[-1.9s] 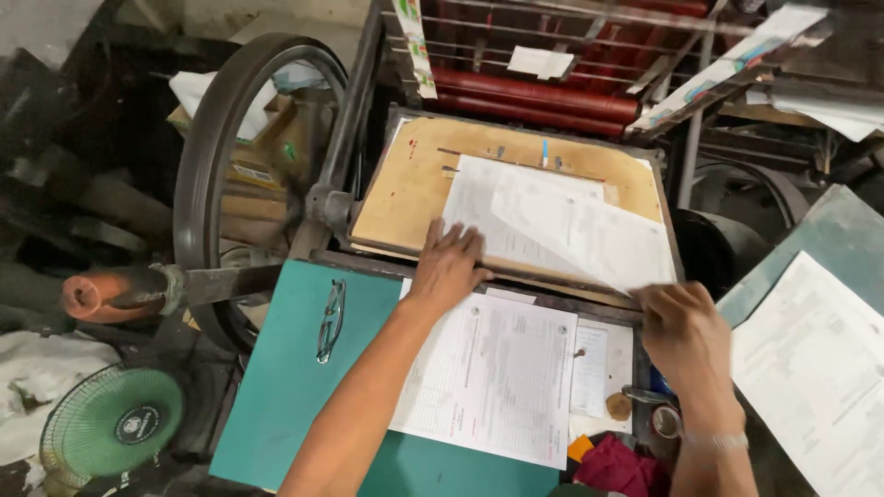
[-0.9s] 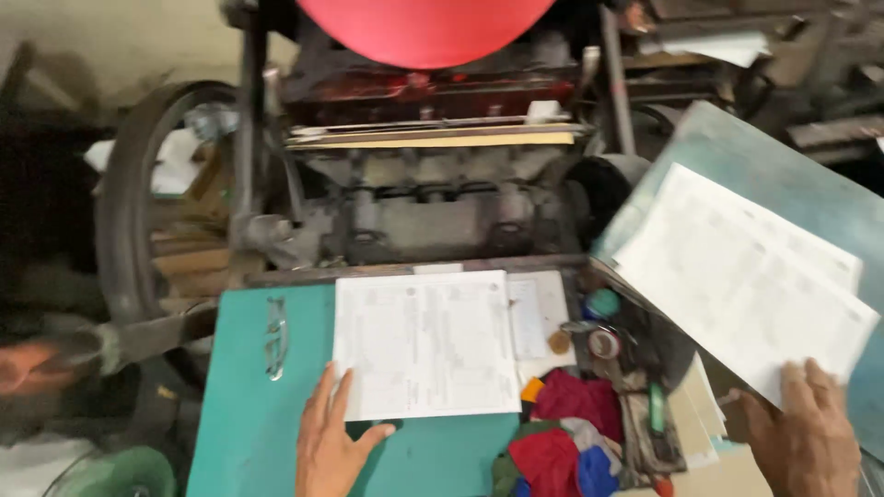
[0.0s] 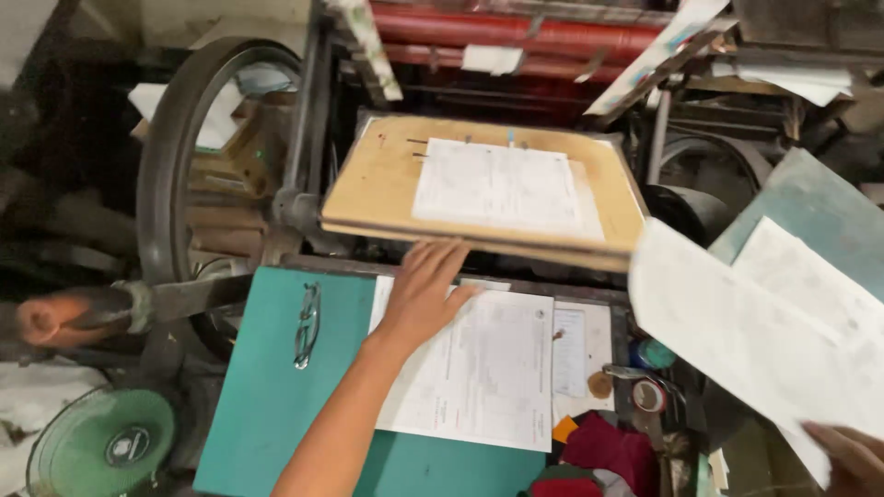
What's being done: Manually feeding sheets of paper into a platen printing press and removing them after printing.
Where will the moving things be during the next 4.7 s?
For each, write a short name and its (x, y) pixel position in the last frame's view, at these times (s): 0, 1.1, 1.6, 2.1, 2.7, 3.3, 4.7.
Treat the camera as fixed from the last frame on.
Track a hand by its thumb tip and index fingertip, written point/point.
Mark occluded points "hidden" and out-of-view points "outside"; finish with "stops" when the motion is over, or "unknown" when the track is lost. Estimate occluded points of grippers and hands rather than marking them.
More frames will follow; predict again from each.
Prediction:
white paper form: (760, 345) hidden hidden hidden (463, 286) (461, 374) (461, 374)
white paper form: (822, 283) (822, 283) (786, 329) (667, 272) (510, 197) (504, 167) (500, 196)
white paper form: hidden hidden hidden (771, 307) (771, 307) (771, 307) (533, 260)
left hand: (474, 291)/(459, 248) (411, 445)/(378, 370) (411, 423)/(371, 361) (445, 319)/(429, 284) (387, 321)/(405, 305) (407, 436)/(376, 374) (467, 265)/(453, 223)
right hand: (771, 463)/(789, 409) (647, 346)/(665, 320) (789, 448)/(818, 447) unknown

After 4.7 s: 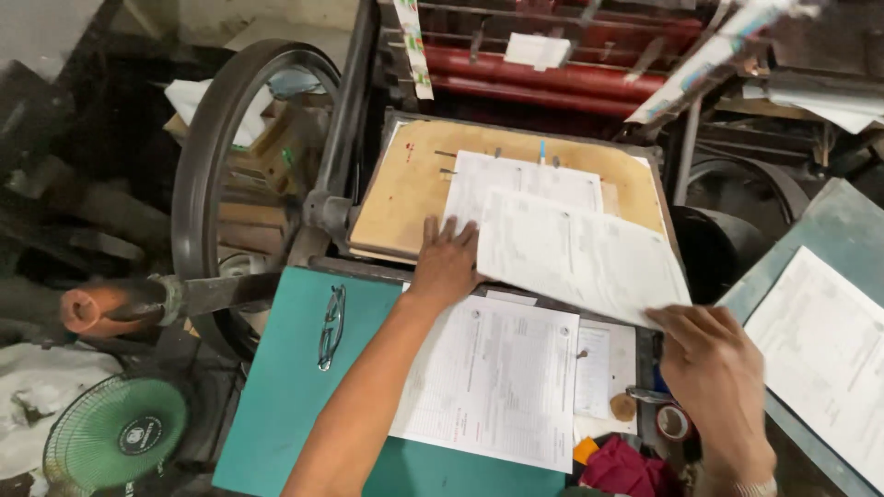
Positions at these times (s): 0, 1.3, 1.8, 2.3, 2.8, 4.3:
white paper form: (522, 200) (484, 365) (484, 365) (484, 365) hidden hidden
white paper form: (580, 255) hidden hidden (518, 195) (451, 355) (486, 374)
white paper form: (822, 352) (822, 352) (811, 384) (598, 260) (520, 195) (529, 184)
white paper form: hidden hidden hidden (792, 350) (792, 350) (697, 330)
left hand: (484, 267)/(472, 224) (416, 423)/(384, 363) (421, 393)/(391, 343) (503, 266)/(483, 220) (383, 408)/(398, 388) (489, 312)/(478, 265)
right hand: (675, 322)/(652, 312) (746, 425)/(834, 405) outside (679, 337)/(658, 320) (578, 233)/(569, 225) (755, 439)/(742, 413)

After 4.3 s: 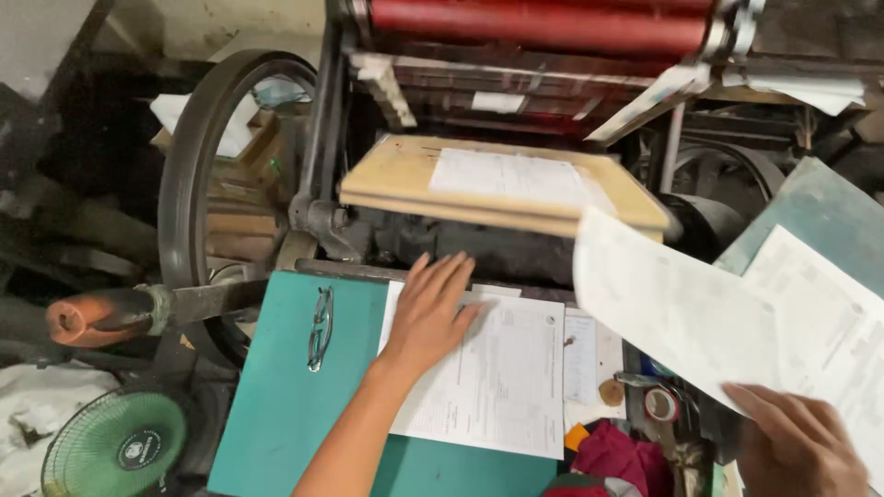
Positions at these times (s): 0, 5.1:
white paper form: (684, 315) (501, 380)
right hand: (749, 421)/(735, 396) (618, 415)/(638, 419)

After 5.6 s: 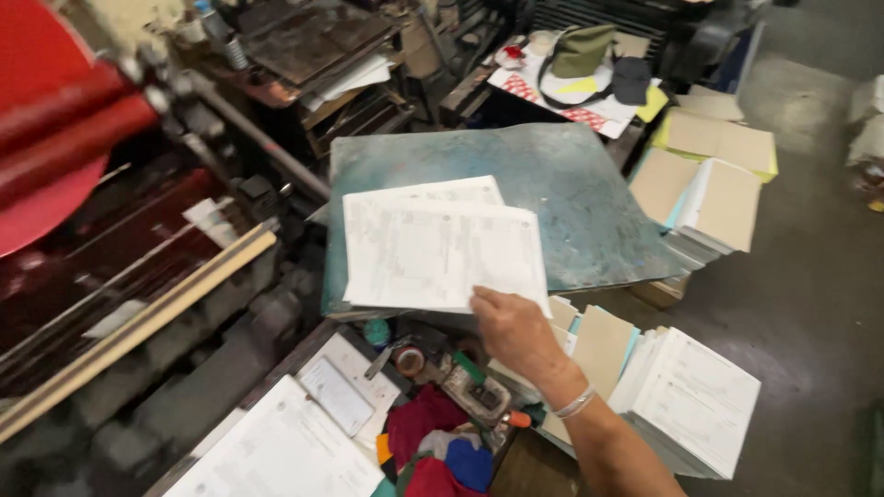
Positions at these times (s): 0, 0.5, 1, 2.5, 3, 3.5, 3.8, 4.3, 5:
white paper form: (445, 260) (494, 257) (368, 302) hidden hidden (253, 319) (230, 340) hidden hidden
white paper form: hidden hidden (380, 298) (380, 298) (380, 298) (380, 298) (380, 298) (380, 298) (470, 264)
right hand: (479, 320)/(476, 298) (551, 311)/(545, 297) (441, 325)/(427, 322) unknown

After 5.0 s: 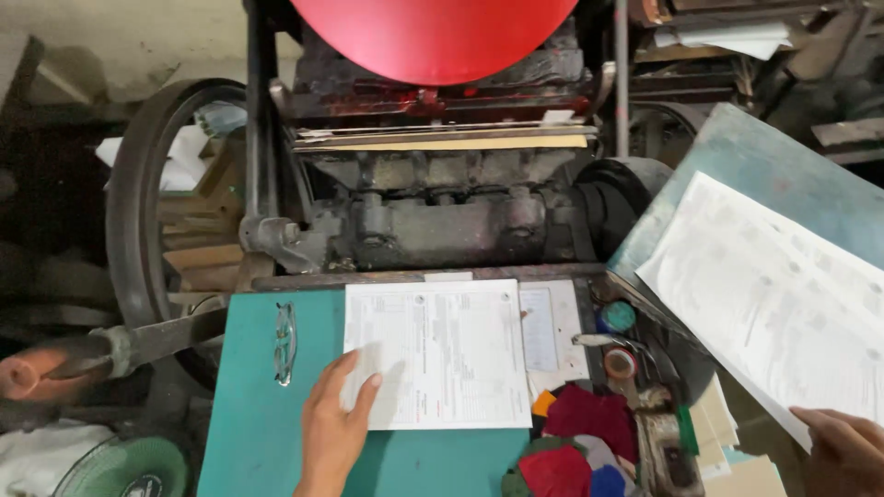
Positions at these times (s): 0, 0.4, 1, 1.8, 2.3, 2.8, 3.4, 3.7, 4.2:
white paper form: hidden (450, 181) (419, 355) (437, 356) (437, 356) (437, 356) hidden hidden hidden
white paper form: (767, 311) (546, 242) (458, 181) hidden hidden (459, 198) (443, 352) stops
white paper form: hidden (721, 275) (721, 275) (786, 303) (781, 323) (505, 222) (447, 196) hidden hidden
white paper form: hidden hidden hidden hidden hidden (727, 288) (727, 288) (727, 288) (795, 323)
left hand: (378, 377)/(355, 352) (468, 252)/(447, 210) (369, 418)/(375, 397) (396, 430)/(353, 372) (402, 361)/(380, 330) (431, 261)/(428, 240) (393, 436)/(357, 386) (400, 434)/(357, 382) (402, 423)/(357, 366)
right hand: (775, 436)/(790, 410) (654, 313)/(633, 302) (517, 208)/(507, 203) (808, 410)/(813, 414) (793, 436)/(796, 404) (588, 261)/(572, 259) (501, 257)/(492, 230) (706, 366)/(736, 340) (818, 441)/(828, 420)

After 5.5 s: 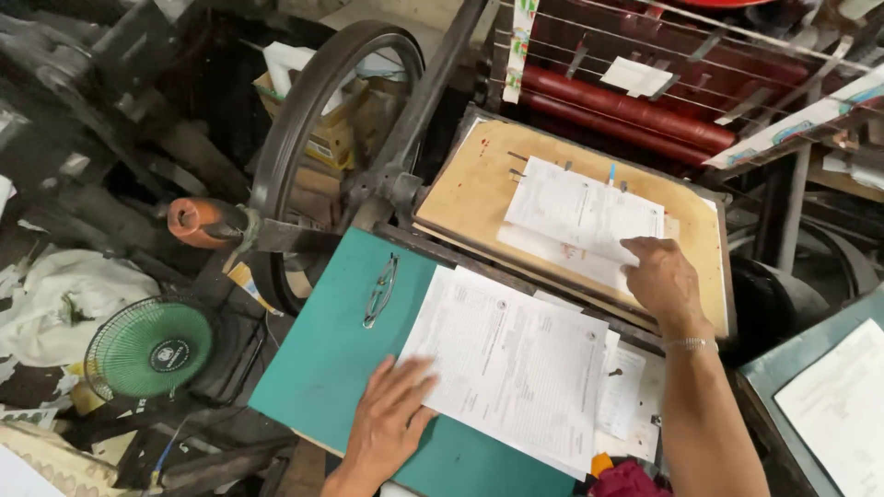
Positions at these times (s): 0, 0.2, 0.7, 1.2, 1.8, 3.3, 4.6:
white paper form: (508, 366) (528, 365) (528, 365) (528, 365) (528, 365) hidden hidden
white paper form: (583, 214) (602, 221) hidden hidden (571, 265) (517, 352) hidden
white paper form: (840, 400) (840, 400) outside (865, 467) (634, 257) hidden (510, 374)
white paper form: hidden hidden hidden hidden (883, 427) outside (583, 216)
left hand: (430, 407)/(429, 373) (452, 430)/(424, 349) (449, 409)/(432, 336) (473, 364)/(461, 322) (526, 287)/(532, 267) (456, 410)/(432, 338) (433, 415)/(429, 372)
right hand: (628, 268)/(625, 245) (695, 340)/(705, 321) outside outside (693, 321)/(674, 312) outside (639, 277)/(633, 250)

